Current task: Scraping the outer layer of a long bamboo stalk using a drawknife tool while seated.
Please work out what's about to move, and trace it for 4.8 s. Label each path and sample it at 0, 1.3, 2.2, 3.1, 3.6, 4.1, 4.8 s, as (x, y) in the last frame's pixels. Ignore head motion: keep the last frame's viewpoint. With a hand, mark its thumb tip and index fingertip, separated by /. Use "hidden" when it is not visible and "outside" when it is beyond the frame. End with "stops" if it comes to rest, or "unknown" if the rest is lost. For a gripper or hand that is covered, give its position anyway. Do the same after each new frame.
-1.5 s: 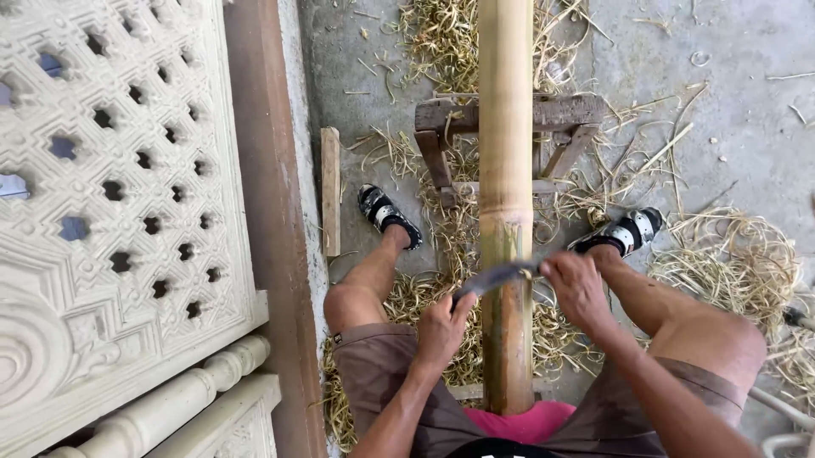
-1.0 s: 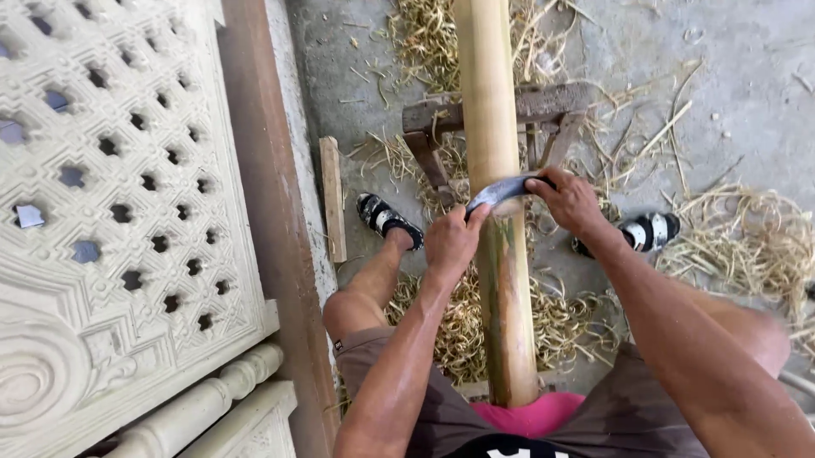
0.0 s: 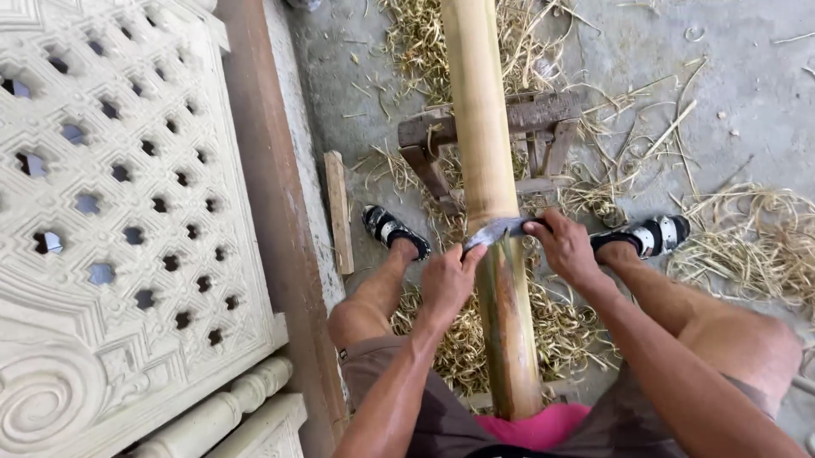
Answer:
curved steel knife: (494, 230) (501, 212) (502, 321) (518, 346) (491, 213) (514, 316) (484, 206)
left hand: (479, 242)/(467, 258) (493, 222)/(473, 236) (487, 337)/(478, 344) (508, 353)/(485, 364) (482, 228)/(464, 240) (507, 329)/(483, 338) (473, 219)/(453, 227)
right hand: (528, 214)/(537, 217) (528, 214)/(539, 215) (533, 324)/(540, 324) (542, 349)/(552, 349) (518, 217)/(532, 214) (543, 321)/(561, 325) (510, 210)/(533, 207)

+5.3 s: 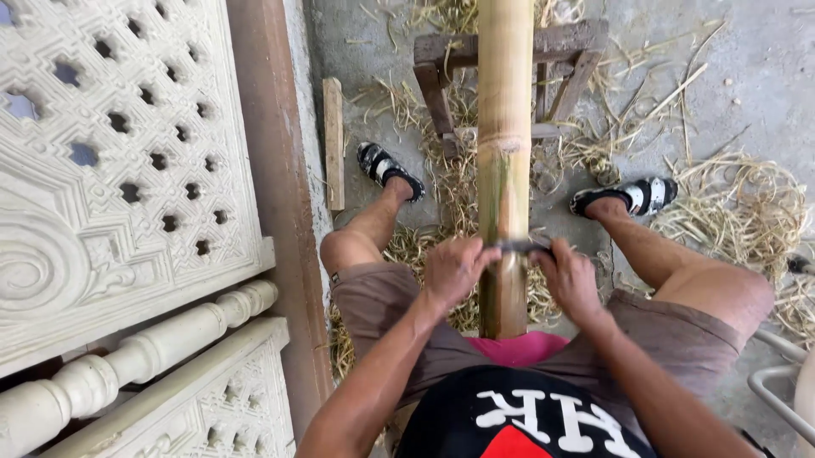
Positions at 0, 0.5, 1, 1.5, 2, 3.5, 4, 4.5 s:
curved steel knife: (512, 246) (502, 179) (505, 183) (503, 305) (497, 169) (498, 284) (495, 157) (490, 246)
left hand: (497, 253)/(474, 264) (488, 188)/(480, 186) (493, 193)/(470, 202) (485, 300)/(466, 301) (482, 179)/(464, 183) (480, 288)/(458, 290) (476, 167)/(459, 175) (474, 253)/(454, 260)
right hand: (535, 252)/(550, 260) (533, 186)/(542, 195) (528, 192)/(552, 198) (526, 322)/(532, 330) (523, 178)/(545, 182) (523, 298)/(540, 305) (526, 164)/(545, 172) (520, 259)/(539, 268)

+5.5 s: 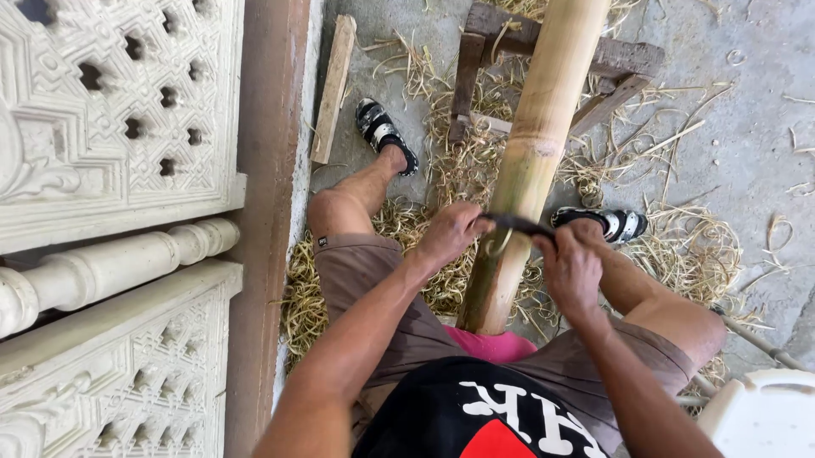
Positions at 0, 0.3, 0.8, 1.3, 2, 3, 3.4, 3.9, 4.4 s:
curved steel knife: (509, 221) (505, 240) (522, 181) (501, 234) (497, 254) (483, 261) (516, 147) (491, 252) (525, 145)
left hand: (494, 226)/(472, 227) (486, 238)/(468, 240) (506, 185)/(490, 186) (482, 232)/(473, 234) (478, 250)/(463, 246) (468, 257)/(456, 252) (501, 155)/(489, 157) (474, 257)/(459, 248) (509, 160)/(492, 162)
right hand: (539, 236)/(554, 251) (527, 262)/(544, 274) (552, 197)/(567, 214) (524, 254)/(535, 266) (523, 271)/(543, 283) (512, 281)/(527, 294) (549, 162)/(564, 179) (514, 270)/(534, 282) (555, 165)/(573, 181)

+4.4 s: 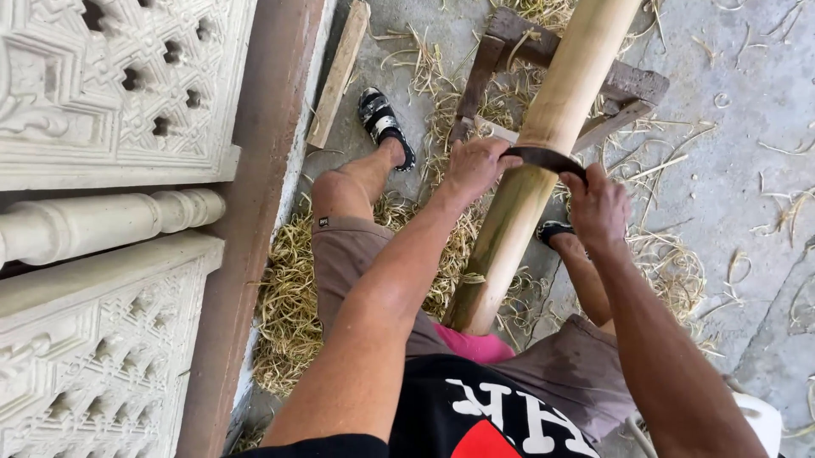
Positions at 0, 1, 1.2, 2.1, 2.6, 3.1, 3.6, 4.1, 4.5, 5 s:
curved steel knife: (537, 156) (534, 159) (519, 190) (516, 203) (524, 175) (499, 243) (530, 167) (494, 275) (475, 165) (385, 166)
left hand: (522, 169)/(504, 170) (517, 168)/(504, 164) (504, 196)/(492, 197) (497, 204)/(492, 204) (504, 179)/(499, 178) (478, 247)/(467, 247) (511, 173)/(505, 175) (471, 278)/(446, 277) (455, 201)/(451, 218) (392, 201)/(386, 197)
right hand: (565, 178)/(580, 196) (563, 177)/(576, 194) (550, 210)/(561, 227) (543, 218)/(558, 234) (554, 190)/(563, 207) (521, 259)/(538, 273) (555, 182)/(572, 201) (517, 290)/(522, 303) (573, 239)/(578, 223) (528, 173)/(608, 167)

